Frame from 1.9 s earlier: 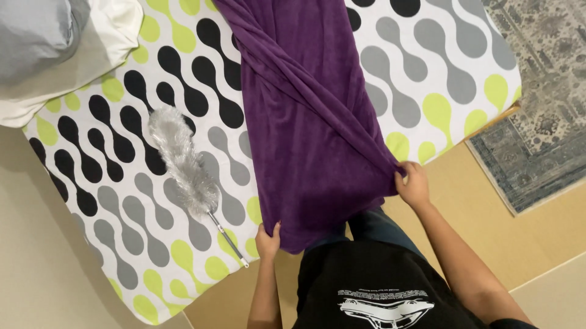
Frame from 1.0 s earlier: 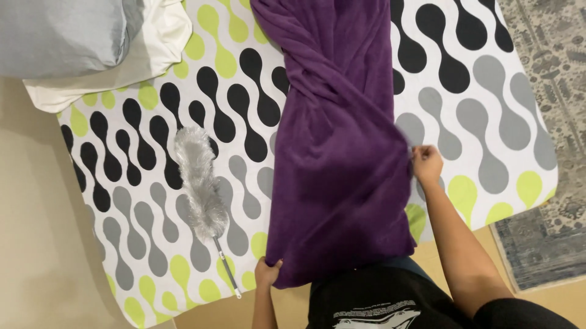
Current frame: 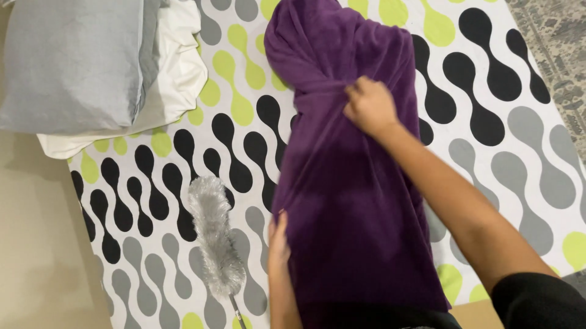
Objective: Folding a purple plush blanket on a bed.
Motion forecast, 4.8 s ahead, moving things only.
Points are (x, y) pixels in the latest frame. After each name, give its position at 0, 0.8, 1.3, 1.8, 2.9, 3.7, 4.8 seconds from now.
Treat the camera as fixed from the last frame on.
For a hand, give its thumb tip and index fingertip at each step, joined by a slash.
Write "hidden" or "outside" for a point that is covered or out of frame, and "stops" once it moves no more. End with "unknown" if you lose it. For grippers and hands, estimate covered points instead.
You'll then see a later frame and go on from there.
purple plush blanket: (353, 160) (338, 178) (353, 173) (353, 177) (322, 195) (336, 192) (327, 177)
left hand: (282, 215)/(279, 212) (273, 191)/(273, 196) (355, 289)/(345, 281) (312, 289)/(309, 271) (220, 174)/(230, 161) (281, 241)/(280, 236) (281, 200)/(277, 198)
right hand: (352, 104)/(351, 93) (344, 158)/(362, 132) (309, 154)/(296, 135) (382, 22)/(373, 30) (393, 46)/(392, 38) (423, 201)/(433, 204) (364, 193)/(383, 181)

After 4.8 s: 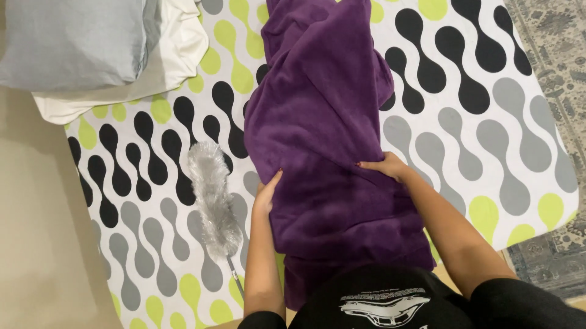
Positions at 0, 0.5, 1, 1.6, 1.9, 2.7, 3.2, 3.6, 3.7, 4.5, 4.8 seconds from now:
purple plush blanket: (325, 151) (333, 148) (357, 218) (314, 172) (322, 165) (323, 151) (324, 144) (324, 150) (325, 149) (282, 36) hidden
left hand: (280, 172)/(276, 173) (252, 205)/(251, 193) (129, 202)/(119, 175) (165, 155)/(170, 128) (209, 187)/(215, 164) unknown
right hand: (361, 165)/(378, 157) (415, 196)/(403, 176) (545, 189)/(562, 127) (451, 109)/(436, 63) (425, 148)/(409, 131) unknown

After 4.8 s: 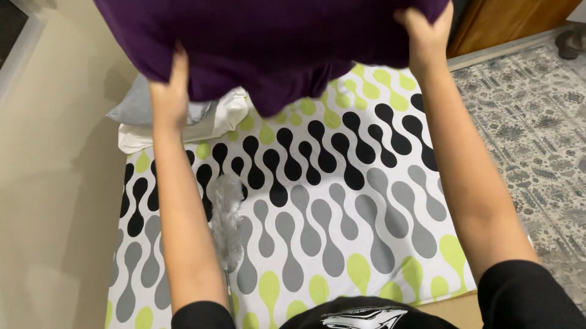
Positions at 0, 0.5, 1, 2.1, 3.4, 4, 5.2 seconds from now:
purple plush blanket: (279, 41) (316, 183) (321, 196) (298, 29) (343, 222) (343, 231) (337, 241)
left hand: (179, 51)/(173, 36) (277, 267)/(273, 261) (276, 270)/(284, 275) outside outside (314, 324)/outside (293, 298)/(292, 302)
right hand: (406, 3)/(409, 0) (393, 252)/(396, 243) (377, 239)/(385, 241) unknown

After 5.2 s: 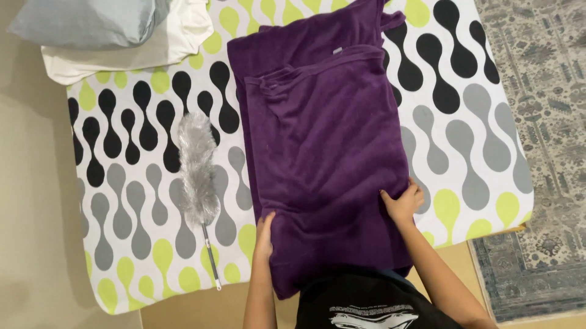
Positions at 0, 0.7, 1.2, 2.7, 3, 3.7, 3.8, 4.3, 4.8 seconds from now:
purple plush blanket: (325, 155) (325, 139) (321, 126) (326, 148) (336, 160) (338, 164) (340, 159) (336, 166) (330, 175)
left hand: (272, 212)/(273, 212) (278, 130)/(261, 130) (325, 164)/(324, 146) (283, 156)/(277, 150) (299, 258)/(307, 242) (273, 135)/(266, 142) (277, 127)/(277, 131) (296, 125)/(307, 117) (311, 157)/(307, 132)
right hand: (382, 191)/(412, 177) (346, 160)/(358, 134) (344, 158)/(354, 111) (341, 200)/(338, 196) (343, 223)/(340, 219) (360, 237)/(355, 224) (368, 232)/(358, 218) (328, 130)/(320, 106) (329, 139)/(322, 114)

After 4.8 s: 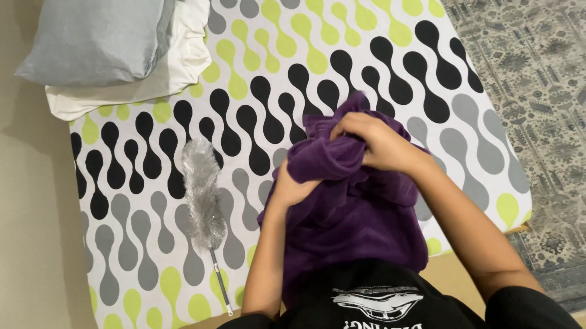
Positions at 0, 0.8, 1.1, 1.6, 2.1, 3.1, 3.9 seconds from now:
purple plush blanket: (348, 192) (338, 197) (336, 195) (335, 194) (332, 193) (329, 200) (335, 223)
left hand: (327, 177)/(319, 154) (292, 243)/(283, 215) (276, 229)/(268, 211) (267, 218)/(262, 203) (273, 220)/(267, 204) (301, 246)/(292, 224) (314, 302)/(322, 273)
right hand: (345, 160)/(337, 138) (384, 257)/(373, 240) (407, 209)/(401, 193) (369, 197)/(364, 184) (381, 207)/(377, 191) (375, 222)/(373, 199) (321, 203)/(311, 207)

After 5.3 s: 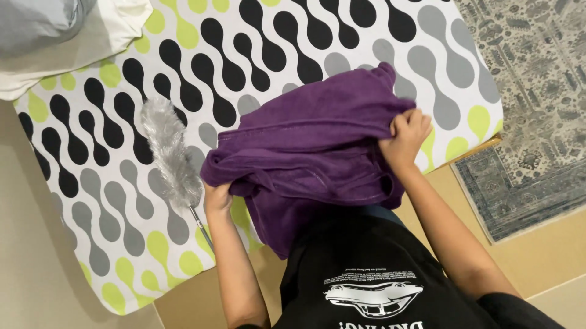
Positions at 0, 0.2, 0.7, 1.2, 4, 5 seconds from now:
purple plush blanket: (316, 151) (313, 155) (315, 159) (319, 157) outside (303, 115)
left hand: (236, 174)/(229, 159) (243, 169)/(234, 153) (244, 179)/(237, 164) (242, 180)/(239, 168) outside (258, 197)/(244, 200)
right hand: (386, 132)/(393, 129) (371, 116)/(368, 127) (339, 204)/(346, 169) (375, 211)/(385, 200) outside (391, 173)/(396, 158)

